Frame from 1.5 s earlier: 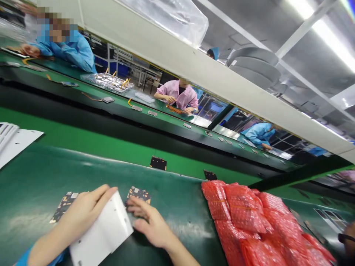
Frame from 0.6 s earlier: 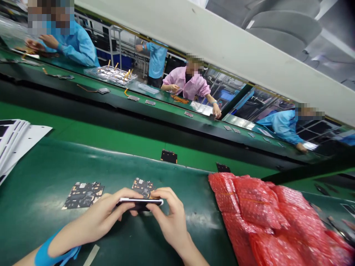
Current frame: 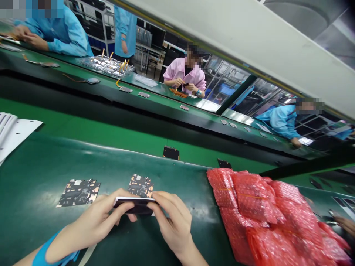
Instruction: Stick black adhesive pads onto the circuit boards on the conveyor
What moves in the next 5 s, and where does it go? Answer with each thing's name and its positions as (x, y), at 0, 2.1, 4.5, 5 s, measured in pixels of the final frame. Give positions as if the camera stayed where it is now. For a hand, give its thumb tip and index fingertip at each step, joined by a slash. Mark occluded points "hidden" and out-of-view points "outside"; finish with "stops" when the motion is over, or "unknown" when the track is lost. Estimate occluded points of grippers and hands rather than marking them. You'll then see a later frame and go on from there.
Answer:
white backing sheet: (133, 199) (117, 236) hidden hidden
black adhesive pad: (139, 207) (140, 193) (144, 193) (143, 192)
left hand: (129, 202)/(136, 205) (115, 217)/(111, 235) unknown
right hand: (154, 204)/(150, 199) (165, 191)/(159, 192) (153, 189)/(156, 197) (153, 188)/(156, 197)

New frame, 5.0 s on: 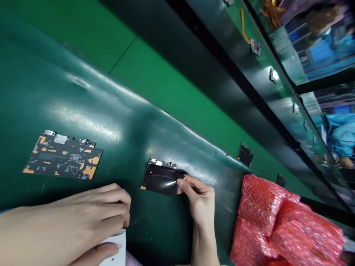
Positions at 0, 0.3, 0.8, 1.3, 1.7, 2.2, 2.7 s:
white backing sheet: hidden hidden (132, 236) (136, 228) (130, 228) (89, 247) hidden
black adhesive pad: (163, 180) (162, 180) (176, 184) (212, 231) (191, 220) hidden hidden
right hand: (178, 179)/(179, 191) (178, 178)/(179, 190) (179, 178)/(175, 181) (200, 170)/(186, 177) (142, 200)/(153, 171) (137, 184)/(138, 139) unknown

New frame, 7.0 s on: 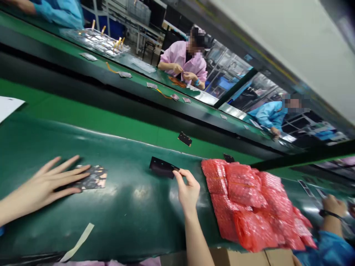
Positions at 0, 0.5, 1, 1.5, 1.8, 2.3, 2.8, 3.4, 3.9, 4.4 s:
black adhesive pad: (164, 168) (152, 184) (146, 196) (143, 192) (144, 193) (144, 192) (146, 195) (142, 189) (142, 185) (143, 186)
dark circuit board: (90, 178) (139, 183) (137, 179) (137, 180) (138, 181) (138, 182) (140, 181) (140, 181) (142, 181) (142, 184)
left hand: (91, 192)/(99, 178) (130, 196)/(133, 171) (124, 186)/(130, 176) (124, 187)/(130, 178) (124, 189)/(129, 178) (125, 188)/(129, 178) (126, 184)/(128, 177) (125, 189)/(131, 187) (130, 200)/(137, 188) (134, 201)/(134, 194)
right hand: (174, 171)/(173, 175) (159, 180)/(161, 188) (153, 189)/(155, 197) (153, 190)/(155, 197) (153, 190)/(156, 198) (154, 190)/(156, 197) (153, 189)/(155, 196) (152, 187)/(153, 195) (147, 189)/(150, 188) (148, 184)/(160, 188)

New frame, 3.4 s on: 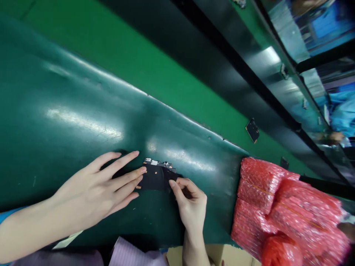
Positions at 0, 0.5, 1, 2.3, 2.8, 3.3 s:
black adhesive pad: (158, 178) (158, 169) (159, 169) (217, 86) stops
dark circuit board: (159, 174) (160, 168) (158, 169) (215, 85) stops
left hand: (135, 193)/(144, 179) (142, 206)/(152, 181) (146, 200)/(146, 181) unknown
right hand: (172, 181)/(172, 190) (164, 175)/(168, 176) (167, 172)/(181, 179) (215, 123)/(223, 102) unknown

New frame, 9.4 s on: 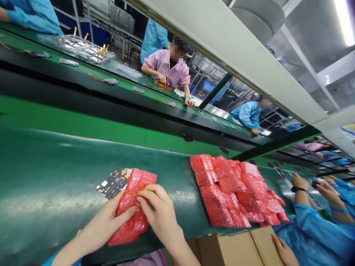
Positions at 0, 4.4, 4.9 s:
dark circuit board: hidden (95, 196) (100, 163)
right hand: (141, 196)/(136, 197) (120, 193)/(113, 178) (104, 177)/(112, 153)

